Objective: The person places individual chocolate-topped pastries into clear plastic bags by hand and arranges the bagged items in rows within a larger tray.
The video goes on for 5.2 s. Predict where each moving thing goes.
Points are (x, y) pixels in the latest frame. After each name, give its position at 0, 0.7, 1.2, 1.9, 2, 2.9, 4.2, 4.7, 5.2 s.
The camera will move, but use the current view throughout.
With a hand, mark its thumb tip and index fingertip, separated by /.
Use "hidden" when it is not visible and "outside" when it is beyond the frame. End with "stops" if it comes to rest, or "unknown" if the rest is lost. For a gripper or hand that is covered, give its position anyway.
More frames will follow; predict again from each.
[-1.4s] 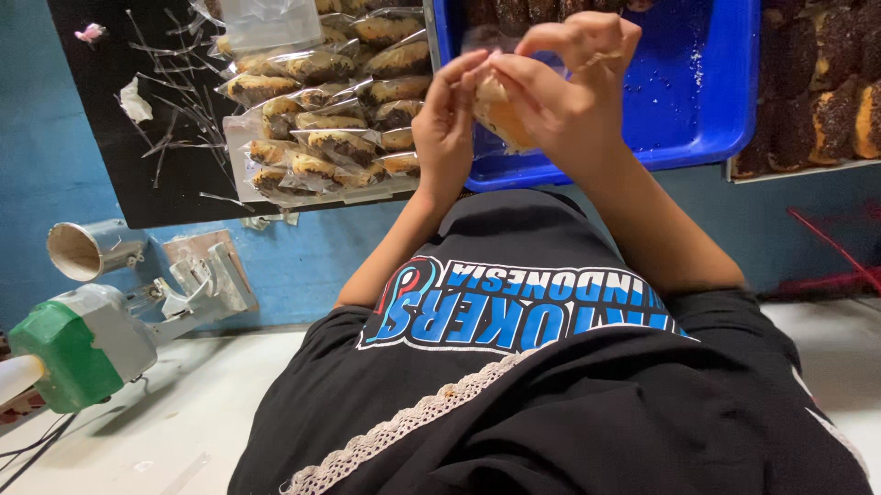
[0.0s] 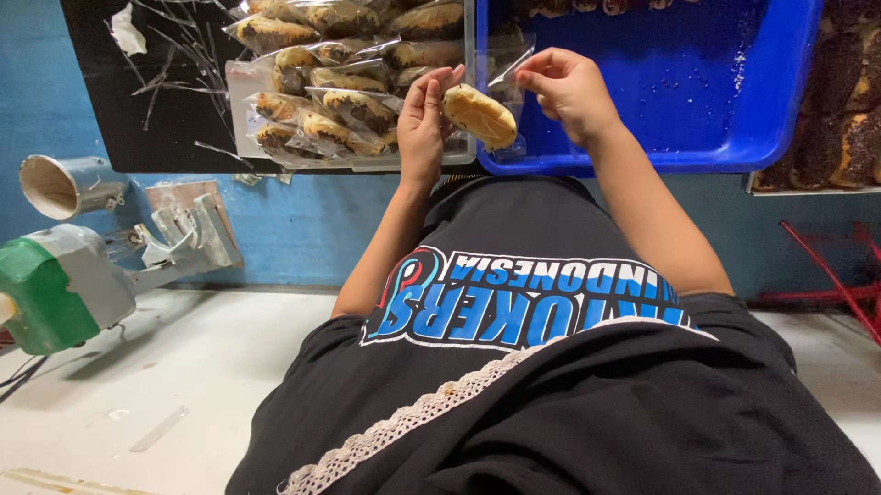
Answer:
left hand: (435, 83)/(450, 74) (451, 92)/(449, 86) (451, 109)/(455, 98) (433, 110)/(444, 120) (432, 116)/(445, 124) (532, 134)/(533, 124) (228, 69)/(228, 51) (252, 68)/(253, 54) (225, 61)/(217, 38)
right hand: (516, 75)/(526, 75) (509, 81)/(509, 67) (548, 93)/(518, 75) (528, 74)/(515, 91) (546, 77)/(526, 87) (536, 127)/(530, 120) unknown

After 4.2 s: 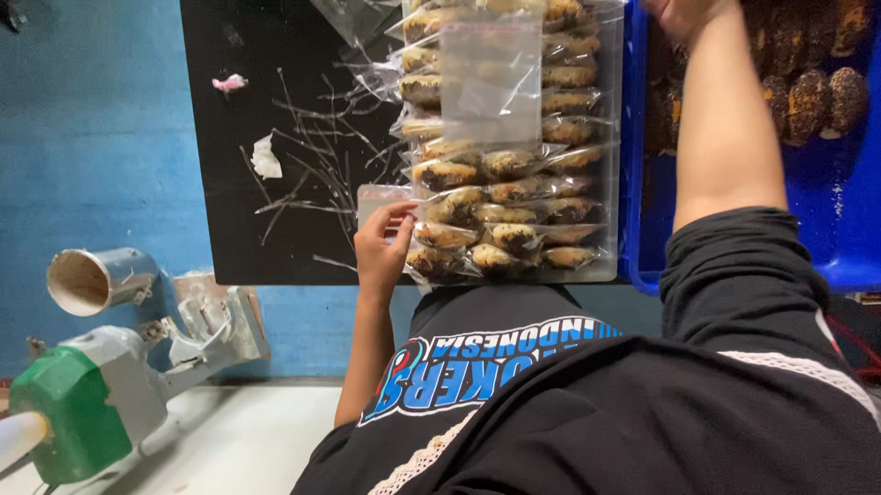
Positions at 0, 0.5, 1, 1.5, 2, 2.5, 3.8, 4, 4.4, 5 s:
clear plastic bag: hidden hidden hidden hidden hidden hidden (494, 128) (495, 131) (503, 144) (648, 210)
left hand: (412, 218)/(417, 204) (428, 215)/(434, 204) (425, 217)/(417, 196) (450, 241)/(459, 233) (513, 232)/(503, 191) (470, 222)/(477, 225) (465, 150)/(474, 146) (471, 144)/(466, 158) (497, 181)/(500, 126) (591, 210)/(586, 203)

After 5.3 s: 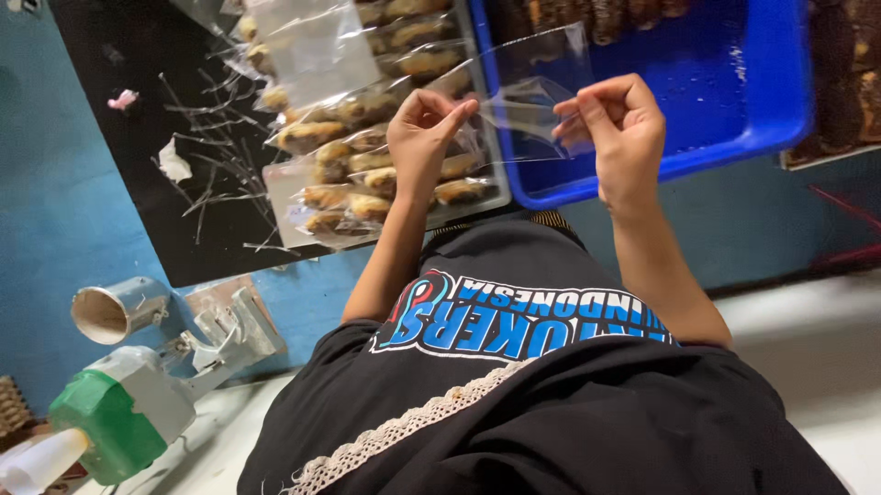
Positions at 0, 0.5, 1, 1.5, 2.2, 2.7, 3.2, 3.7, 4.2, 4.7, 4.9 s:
clear plastic bag: (530, 94) (630, 137) (671, 149) (662, 137) (694, 185) (660, 144) (681, 146) (635, 161) (536, 168) (513, 175) (510, 176)
left hand: (469, 105)/(453, 114) (617, 131)/(620, 110) (675, 133)/(668, 94) (656, 107)/(661, 115) (696, 111)/(693, 127) (620, 115)/(643, 107) (668, 218)/(672, 107) (642, 230)/(624, 123) (558, 225)/(524, 135) (543, 226)/(496, 145) (542, 223)/(490, 142)
right hand: (583, 92)/(586, 98) (746, 84)/(684, 117) (680, 126)/(655, 129) (736, 123)/(700, 128) (781, 182)/(743, 193) (718, 201)/(668, 170) (660, 224)/(642, 212) (640, 224)/(621, 198) (561, 108)/(554, 101) (528, 128)/(521, 128) (526, 120)/(524, 117)

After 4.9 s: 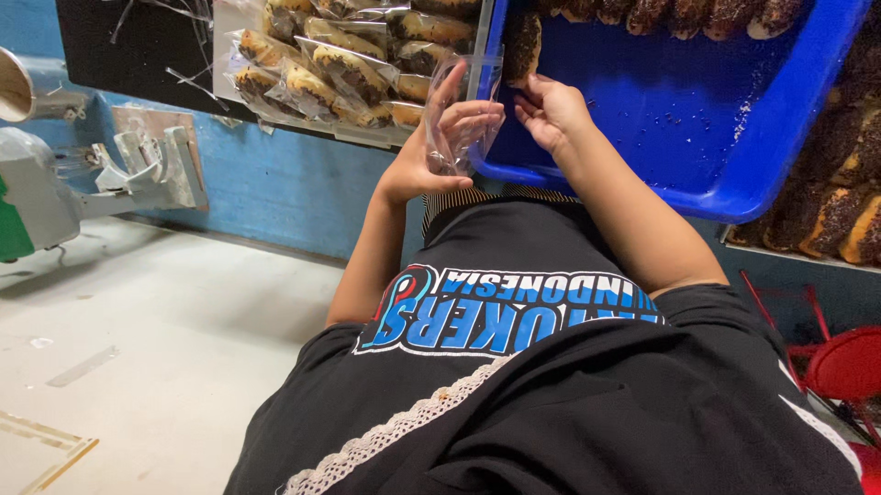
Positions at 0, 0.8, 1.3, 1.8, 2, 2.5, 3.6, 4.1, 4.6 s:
clear plastic bag: (463, 115) (519, 92) (542, 114) (555, 108) (577, 104) (614, 74) (588, 51) (602, 77) (576, 95)
chocolate sprinkle-topped pastry: (522, 48) (636, 63) (590, 111) (587, 114) (595, 113) (636, 81) (606, 73) (598, 76) (567, 101)
left hand: (472, 183)/(460, 67) (504, 148)/(514, 32) (512, 153)/(560, 50) (512, 138)/(581, 42) (528, 131)/(606, 41) (558, 109)/(629, 21) (553, 61)/(568, 43) (583, 106)/(599, 81) (568, 91)/(590, 70)
right hand: (529, 77)/(528, 73) (685, 84)/(682, 67) (642, 112)/(627, 99) (638, 110)/(621, 100) (644, 112)/(629, 102) (679, 93)/(664, 81) (648, 82)/(642, 70) (634, 88)/(636, 76) (597, 120)/(600, 110)

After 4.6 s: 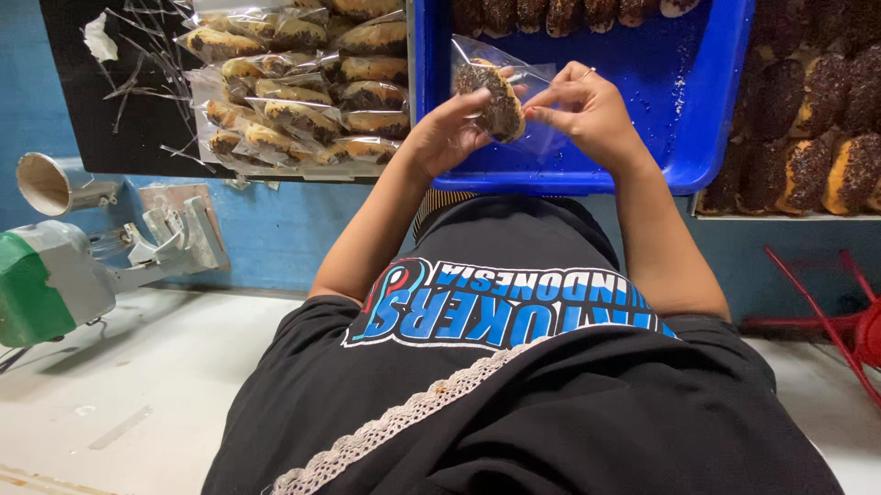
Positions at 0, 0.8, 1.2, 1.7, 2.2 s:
clear plastic bag: (498, 94) (519, 104) (507, 107) (502, 71) (522, 103)
chocolate sprinkle-topped pastry: (490, 100) (513, 107) (504, 106) (499, 76) (522, 110)
left hand: (484, 91)/(510, 70) (479, 90)/(512, 90) (490, 102)/(509, 82) (470, 73)/(498, 65) (483, 82)/(520, 79)
right hand: (524, 112)/(524, 103) (542, 116)/(545, 114) (529, 119)/(527, 114) (531, 136)/(549, 93) (562, 115)/(575, 123)

